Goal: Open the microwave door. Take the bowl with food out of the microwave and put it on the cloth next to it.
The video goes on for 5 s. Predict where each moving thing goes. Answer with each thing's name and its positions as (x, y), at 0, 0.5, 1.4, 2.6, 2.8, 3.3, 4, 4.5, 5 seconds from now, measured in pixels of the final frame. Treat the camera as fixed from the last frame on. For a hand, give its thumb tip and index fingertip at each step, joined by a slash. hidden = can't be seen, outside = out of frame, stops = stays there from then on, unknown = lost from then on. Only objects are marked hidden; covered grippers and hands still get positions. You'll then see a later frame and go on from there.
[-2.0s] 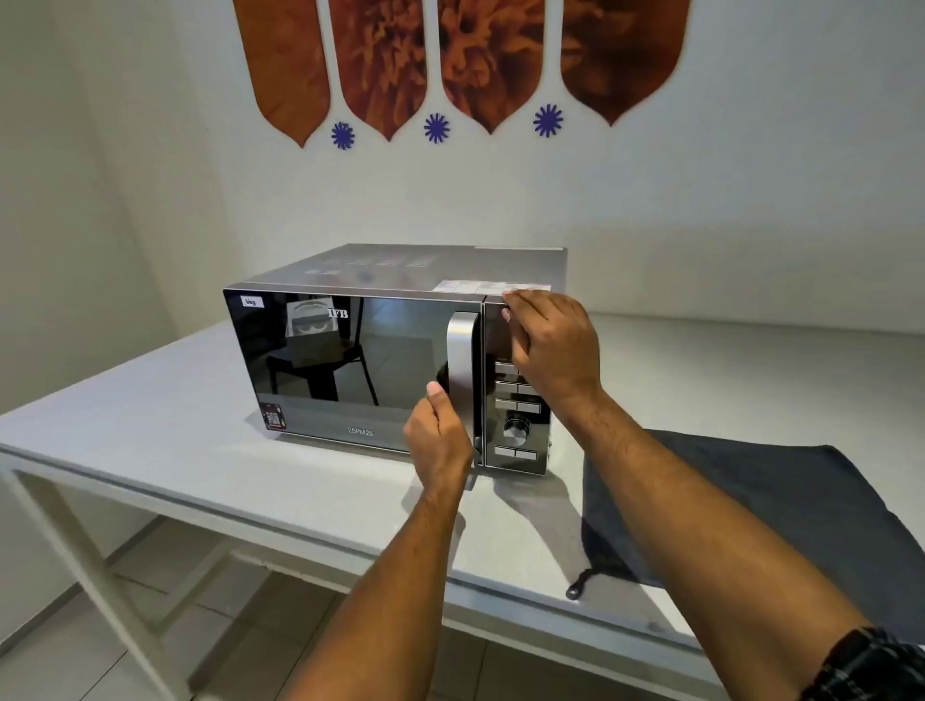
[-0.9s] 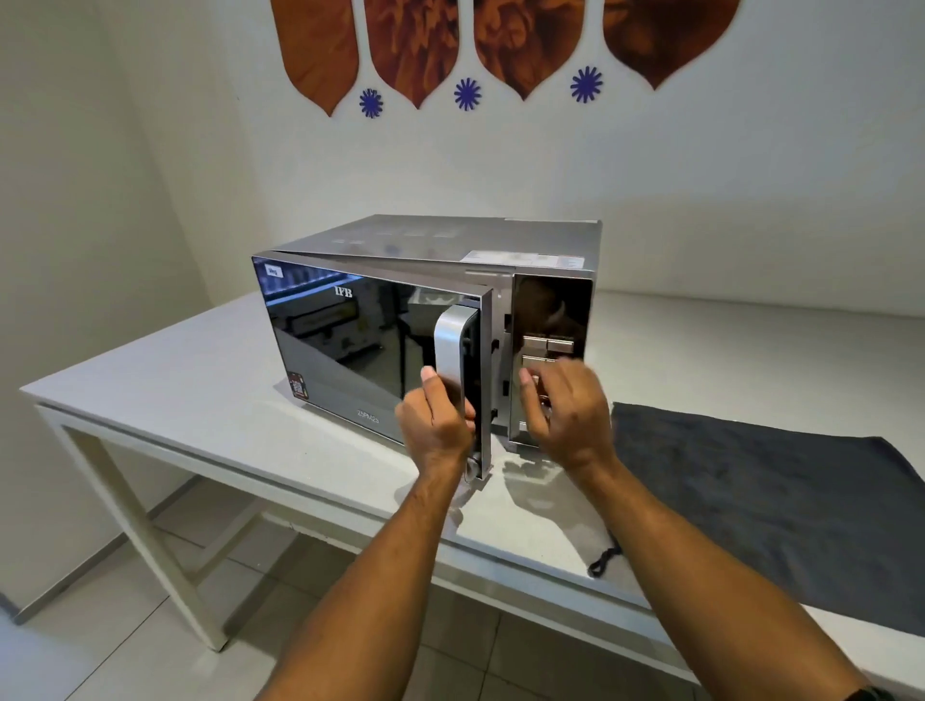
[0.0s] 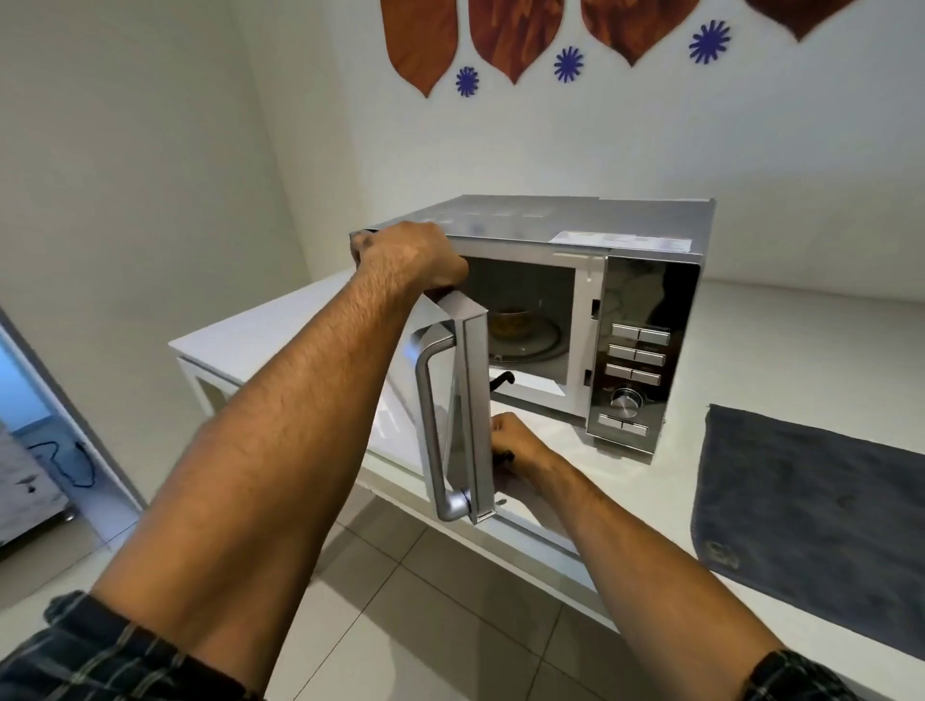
black glass microwave door with silver handle: (410, 370) (349, 391) (275, 371) stops
small glass bowl of orange snacks: (509, 319) (509, 319) (509, 319) (509, 319) (509, 319) (508, 316) (488, 329) (493, 394) (659, 465)
left hand: (447, 268)/(426, 263) (362, 276)/(345, 277) (300, 265)/(299, 266) (411, 281)/(427, 306) (438, 294)/(452, 307) (474, 283)/(495, 301) (450, 291)/(469, 306) (450, 365)/(476, 373) (619, 419)/(633, 432)
right hand: (474, 455)/(467, 468) (393, 463)/(384, 468) (325, 441)/(316, 437) (485, 318)/(484, 324) (534, 296)/(544, 296) (536, 291)/(531, 300) (509, 314)/(493, 324) (525, 374)/(520, 376) (707, 443)/(687, 440)

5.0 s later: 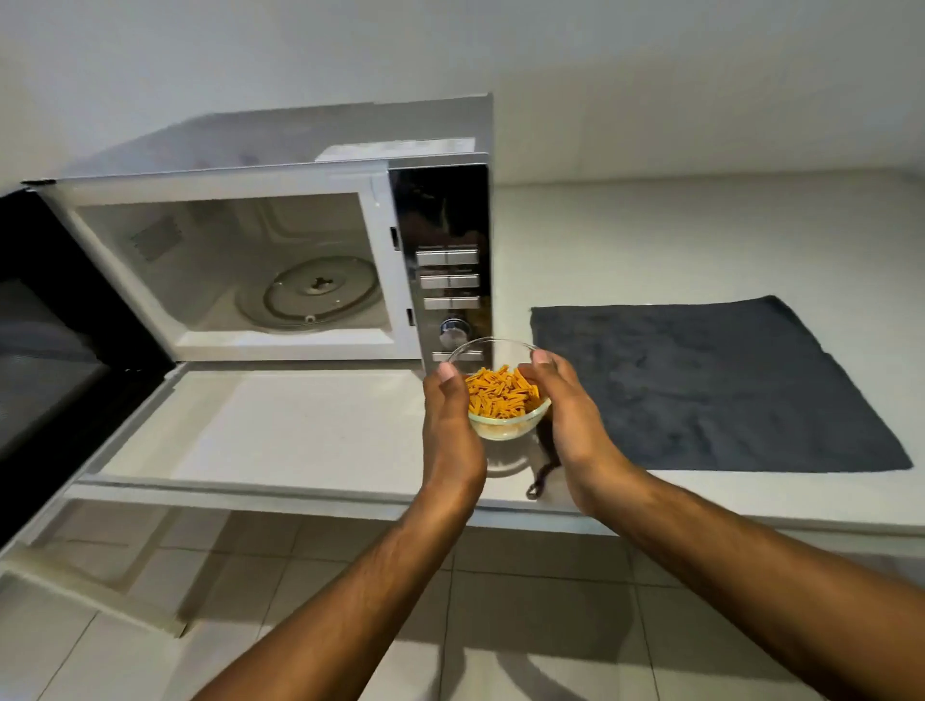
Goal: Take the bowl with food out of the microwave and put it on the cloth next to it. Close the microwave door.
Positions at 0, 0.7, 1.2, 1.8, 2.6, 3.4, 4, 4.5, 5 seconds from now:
black glass microwave door with silver handle: (43, 358) (43, 358) (43, 358) (43, 358) (43, 358) outside outside (69, 388) (118, 298)
small glass bowl of orange snacks: (499, 390) (692, 338) (704, 341) (700, 330) stops
left hand: (449, 358)/(469, 362) (648, 307)/(647, 315) (655, 305)/(651, 310) (466, 308)/(495, 315) (37, 254)/outside outside unknown
right hand: (536, 355)/(519, 355) (744, 297)/(699, 315) (764, 297)/(732, 313) (540, 344)/(539, 348) (148, 458)/(139, 469) (102, 515)/(42, 540) (227, 436)/(223, 447) (62, 165)/(120, 256) (303, 207)/(266, 204)

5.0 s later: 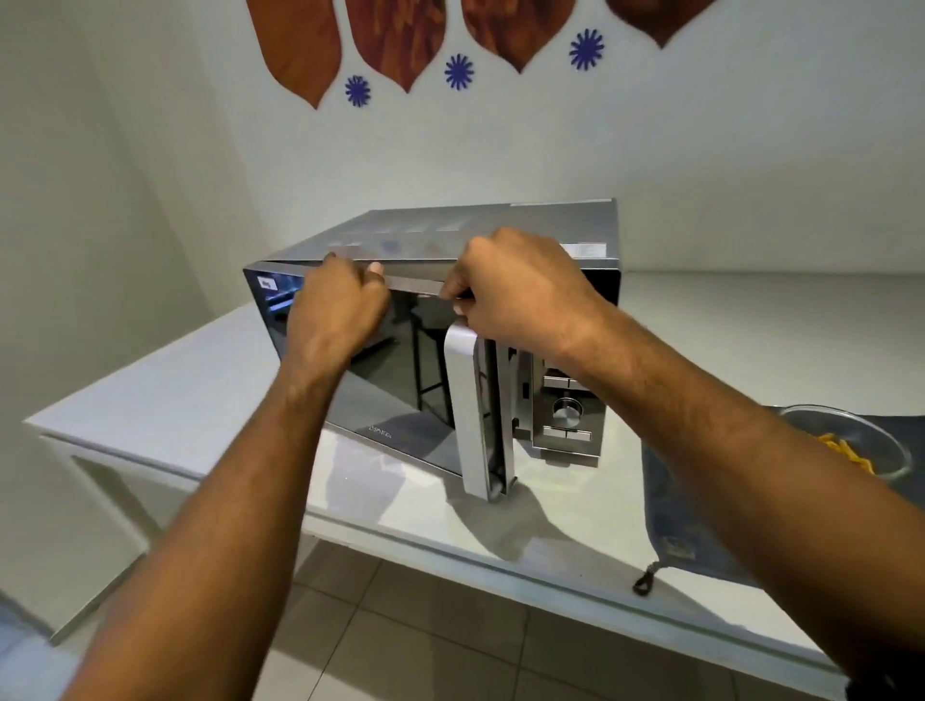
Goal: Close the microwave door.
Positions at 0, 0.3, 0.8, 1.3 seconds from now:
black glass microwave door with silver handle: (379, 370) (374, 359) (392, 349) (390, 347)
left hand: (371, 265)/(362, 285) (449, 310)/(459, 358) (490, 321)/(519, 351) (497, 315)/(522, 342)
right hand: (467, 299)/(438, 294) (482, 283)/(461, 280) (495, 274)/(531, 273) (506, 270)/(537, 266)

